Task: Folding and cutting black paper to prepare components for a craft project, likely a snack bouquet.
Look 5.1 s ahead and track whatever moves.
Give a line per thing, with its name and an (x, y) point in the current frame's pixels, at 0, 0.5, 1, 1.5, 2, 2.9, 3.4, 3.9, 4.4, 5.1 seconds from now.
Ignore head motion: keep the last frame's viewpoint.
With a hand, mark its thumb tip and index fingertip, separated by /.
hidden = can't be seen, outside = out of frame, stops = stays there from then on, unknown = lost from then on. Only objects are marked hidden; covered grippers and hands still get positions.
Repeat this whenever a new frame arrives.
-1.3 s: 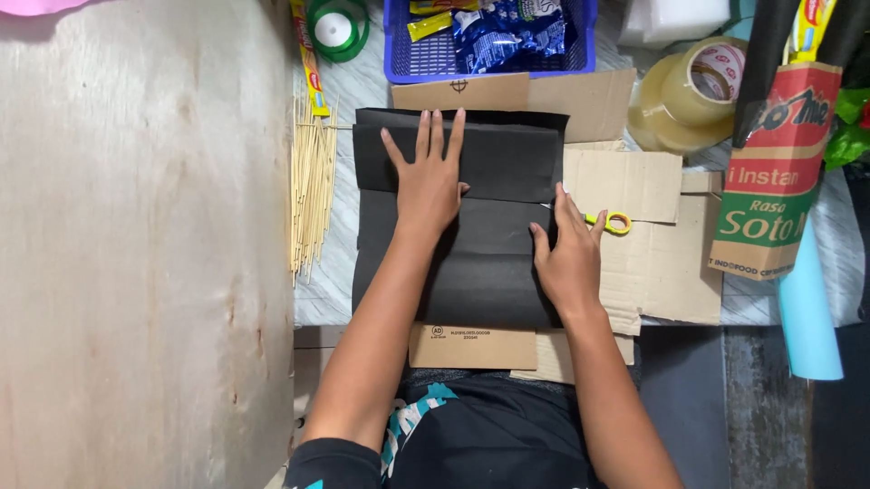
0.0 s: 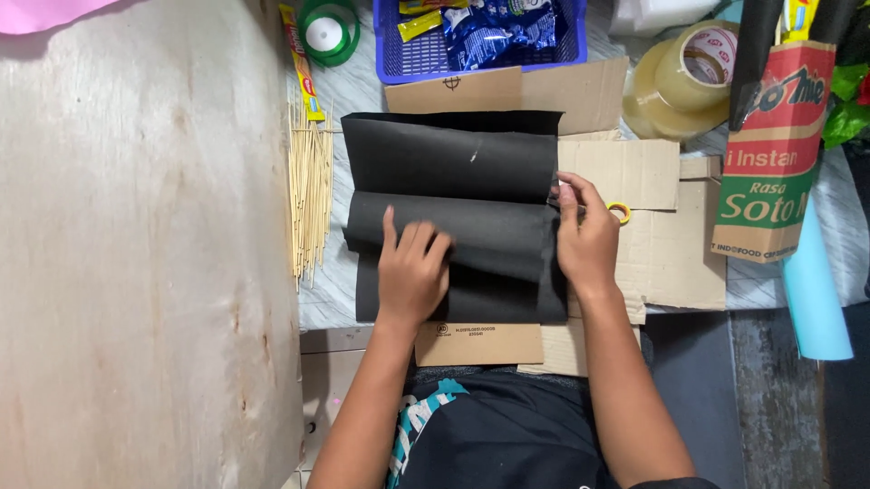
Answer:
creased black paper sheet: (457, 215) (451, 215) (456, 211) (453, 207) (448, 223) (436, 130) (503, 125) (486, 156) (482, 157) (479, 134)
yellow-handled scissors: (610, 212) (610, 212) (610, 212) (610, 212) (559, 219) (563, 225) hidden hidden hidden (603, 210)
left hand: (445, 247)/(446, 246) (414, 293)/(437, 269) (392, 271)/(342, 258) (411, 245)/(406, 240) (402, 264)/(397, 254) (380, 219)/(370, 195) (450, 143)/(413, 111) (466, 210)/(427, 166) (380, 218)/(397, 199) (364, 176)/(383, 158)
right hand: (563, 190)/(554, 177) (530, 209)/(554, 181) (547, 209)/(547, 199) (538, 228)/(541, 213) (561, 174)/(566, 158) (588, 108)/(581, 99) (621, 178)/(613, 168) (562, 199)/(604, 167) (555, 207)/(588, 181) (598, 233)/(605, 197)

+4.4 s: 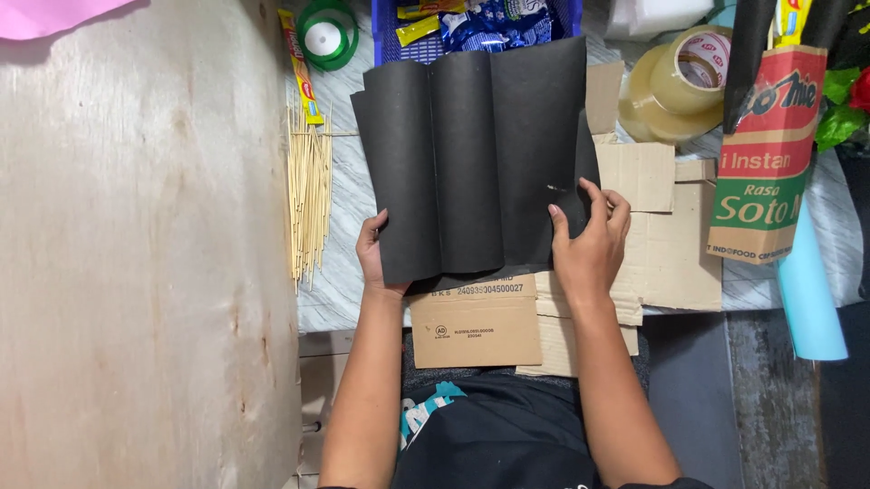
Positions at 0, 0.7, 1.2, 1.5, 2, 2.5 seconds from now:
creased black paper sheet: (478, 160) (475, 138) (466, 148) stops
left hand: (378, 221)/(394, 203) (362, 179)/(381, 162) (379, 205)/(379, 180) (467, 209)/(453, 158) (479, 160)/(477, 124) (467, 210)/(390, 171)
right hand: (551, 209)/(583, 183) (593, 234)/(599, 199) (600, 233)/(610, 222) (586, 238)/(614, 216) (590, 244)/(615, 229) (603, 238)/(621, 227)

